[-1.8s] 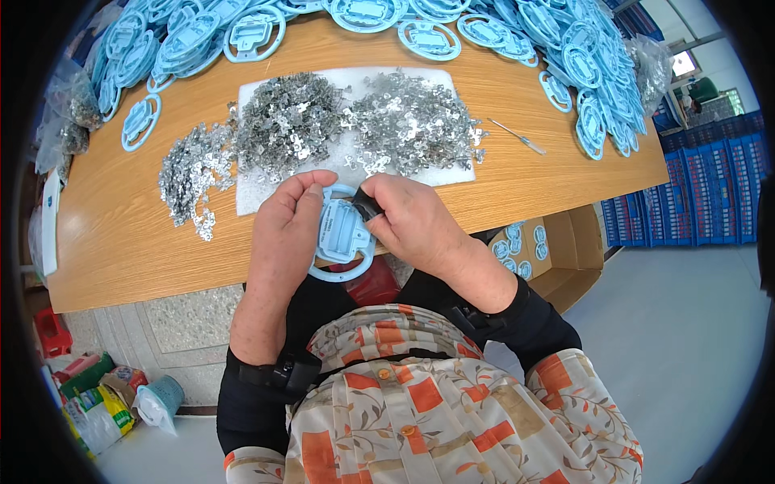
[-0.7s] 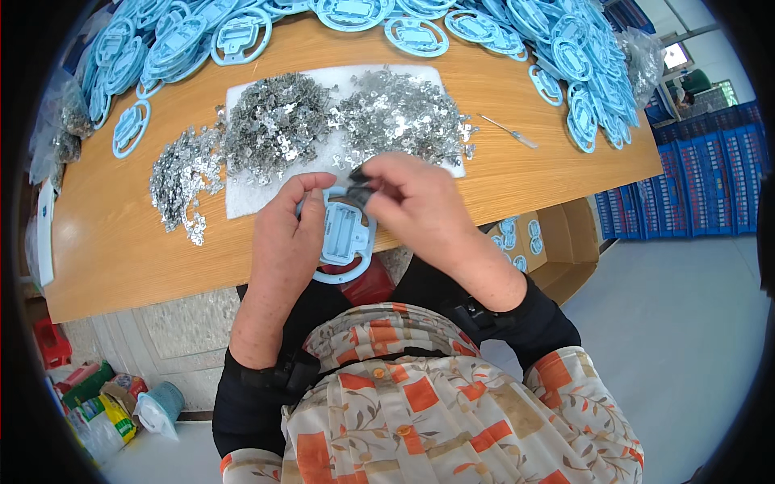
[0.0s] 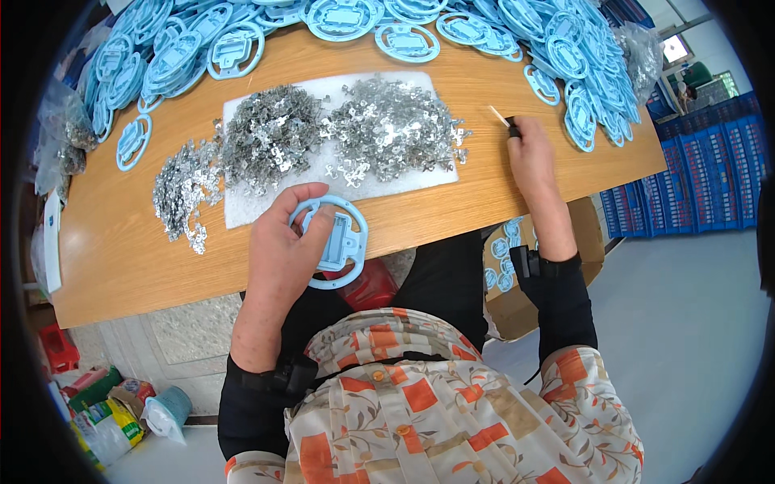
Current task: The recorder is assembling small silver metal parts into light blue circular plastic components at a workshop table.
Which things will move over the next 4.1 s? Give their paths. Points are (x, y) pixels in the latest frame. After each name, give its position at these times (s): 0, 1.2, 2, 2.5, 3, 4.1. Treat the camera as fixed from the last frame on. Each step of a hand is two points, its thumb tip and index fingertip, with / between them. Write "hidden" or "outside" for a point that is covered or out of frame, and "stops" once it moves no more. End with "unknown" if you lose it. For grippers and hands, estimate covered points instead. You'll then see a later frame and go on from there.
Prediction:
light blue plastic wheel: (331, 242) (328, 240) (301, 249) (291, 246) (379, 233) (299, 278)
small thin screwdriver: (506, 122) (374, 212) (415, 207) hidden hidden hidden
left hand: (331, 208)/(325, 195) (302, 201)/(315, 187) (304, 225)/(332, 197) (301, 219)/(323, 187) (355, 226)/(348, 179) (279, 269)/(282, 235)
right hand: (515, 137)/(516, 122) (389, 232)/(378, 212) (390, 231)/(374, 207) (353, 289)/(329, 257) (418, 217)/(406, 206) (295, 188)/(279, 167)

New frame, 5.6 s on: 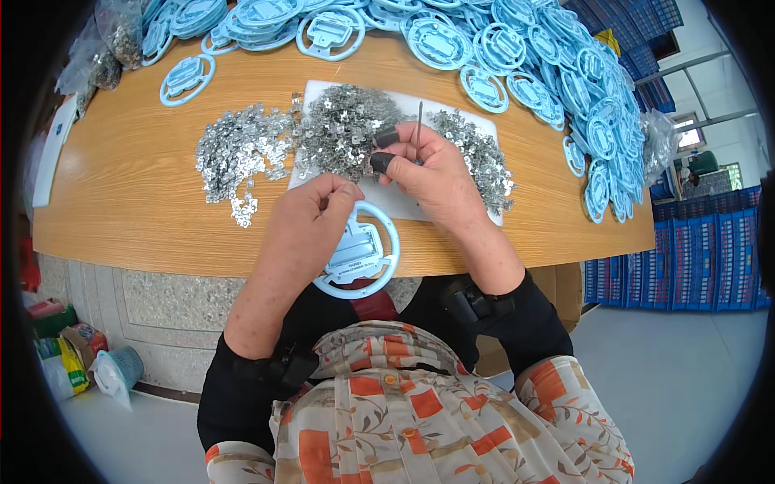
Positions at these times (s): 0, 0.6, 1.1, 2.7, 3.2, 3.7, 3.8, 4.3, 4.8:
light blue plastic wheel: (356, 249) (353, 246) (362, 234) (378, 250) (380, 269) (388, 279) (392, 279) (348, 261) (343, 324)
small thin screwdriver: (419, 133) (419, 130) (442, 171) (444, 223) (439, 232) (433, 231) (436, 228) (418, 224) (315, 218)
left hand: (352, 190)/(356, 201) (345, 186)/(348, 194) (347, 213)/(352, 189) (373, 239)/(366, 194) (365, 228)/(382, 210) (383, 265)/(389, 225) (382, 263)/(389, 223) (362, 234)/(389, 231) (317, 306)/(337, 269)
right hand: (384, 167)/(381, 140) (385, 162)/(378, 144) (406, 209)/(401, 183) (419, 236)/(401, 229) (415, 248)/(396, 243) (413, 253)/(398, 252) (415, 248)/(399, 252) (388, 248)/(381, 222) (330, 227)/(318, 207)

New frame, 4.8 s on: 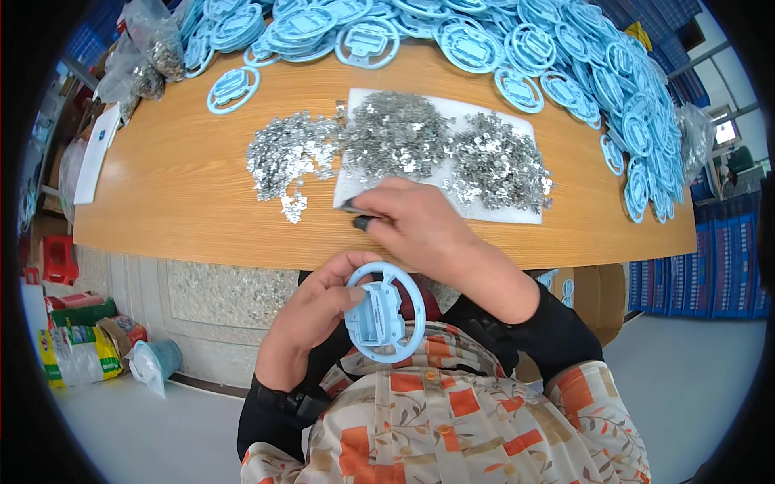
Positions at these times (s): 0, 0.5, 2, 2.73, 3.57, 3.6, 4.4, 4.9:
light blue plastic wheel: (384, 312) (358, 308) (402, 256) (402, 256) (411, 257) (411, 256) (403, 258) (401, 256)
small thin screwdriver: (361, 213) (319, 182) (429, 236) (413, 236) hidden hidden hidden hidden
left hand: (360, 294)/(381, 261) (338, 282)/(353, 259) (386, 223)/(392, 216) (386, 220)/(391, 213) (393, 225)/(393, 217) (391, 224)/(392, 216) (386, 223)/(393, 221) (382, 222)/(389, 219)
right hand: (375, 222)/(364, 203) (338, 191)/(333, 183) (432, 253)/(433, 234) (424, 252)/(425, 234) (456, 262)/(448, 235) (457, 261)/(448, 233) (448, 259)/(434, 243) (445, 251)/(440, 246)

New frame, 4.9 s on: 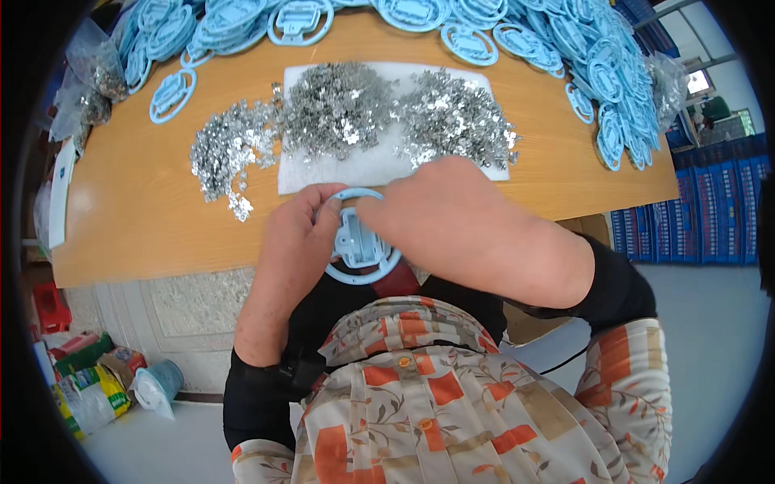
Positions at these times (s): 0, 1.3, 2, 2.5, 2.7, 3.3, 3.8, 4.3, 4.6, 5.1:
light blue plastic wheel: (361, 236) (352, 255) (555, 266) hidden hidden hidden hidden hidden hidden hidden
small thin screwdriver: hidden (418, 200) (527, 149) (584, 124) (601, 116) (601, 129) (587, 139) (546, 120) (557, 129) (557, 129)
left hand: (335, 203)/(343, 198) (369, 250)/(396, 216) (349, 249)/(347, 247) (249, 193)/(250, 175) (385, 255)/(396, 235) (555, 371)/(557, 365) (561, 367)/(558, 361) (534, 348)/(533, 344) (544, 331)/(543, 333) (538, 405)/(530, 399)
right hand: (404, 226)/(397, 220) (396, 226)/(393, 206) (575, 258)/(572, 258) (604, 168)/(586, 173) (589, 100)/(580, 103) (608, 113)/(599, 112) (592, 124)/(583, 125) (558, 118)/(567, 116) (657, 112)/(649, 110) (646, 134)/(635, 136)

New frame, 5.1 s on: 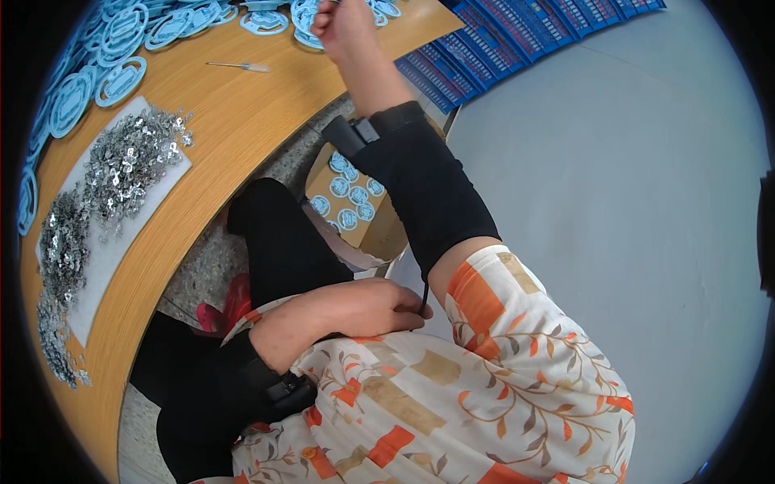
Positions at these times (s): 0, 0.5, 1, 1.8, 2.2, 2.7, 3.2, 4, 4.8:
left hand: (424, 323)/(419, 318) (435, 329)/(435, 328) (415, 263)/(409, 253) (349, 271)/(347, 270) (381, 243)/(368, 234) (272, 302)/(268, 302) (270, 324)/(267, 322) (432, 282)/(427, 269) (472, 259)/(449, 267)
right hand: outside outside/(261, 22) (457, 3)/(445, 6) (316, 31)/(311, 42) (186, 146)/(190, 139) (296, 204)/(309, 208) (202, 187)/(193, 179) outside outside

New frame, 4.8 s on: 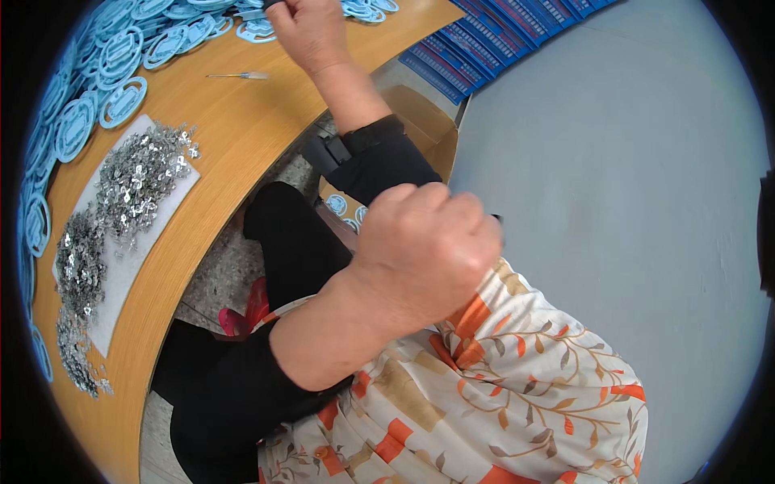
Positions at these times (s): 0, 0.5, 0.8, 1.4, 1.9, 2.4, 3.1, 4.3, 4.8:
light blue plastic wheel: (122, 102) (122, 102) (122, 102) (122, 102) (112, 109) (150, 63) (218, 142) (190, 312) (158, 312)
left hand: (469, 247)/(445, 257) (432, 277)/(414, 270) (421, 333)/(411, 330) (181, 327)/(181, 343) (162, 330)/(167, 349) (140, 336)/(154, 354) (145, 302)/(157, 329) (159, 301)/(164, 290) (121, 306)/(130, 299)
right hand: (275, 6)/(278, 7) outside outside (219, 125)/(208, 115) (138, 109)/(126, 104) (179, 57)/(171, 72) (234, 111)/(220, 115) (195, 282)/(184, 285) (231, 79)/(228, 75)

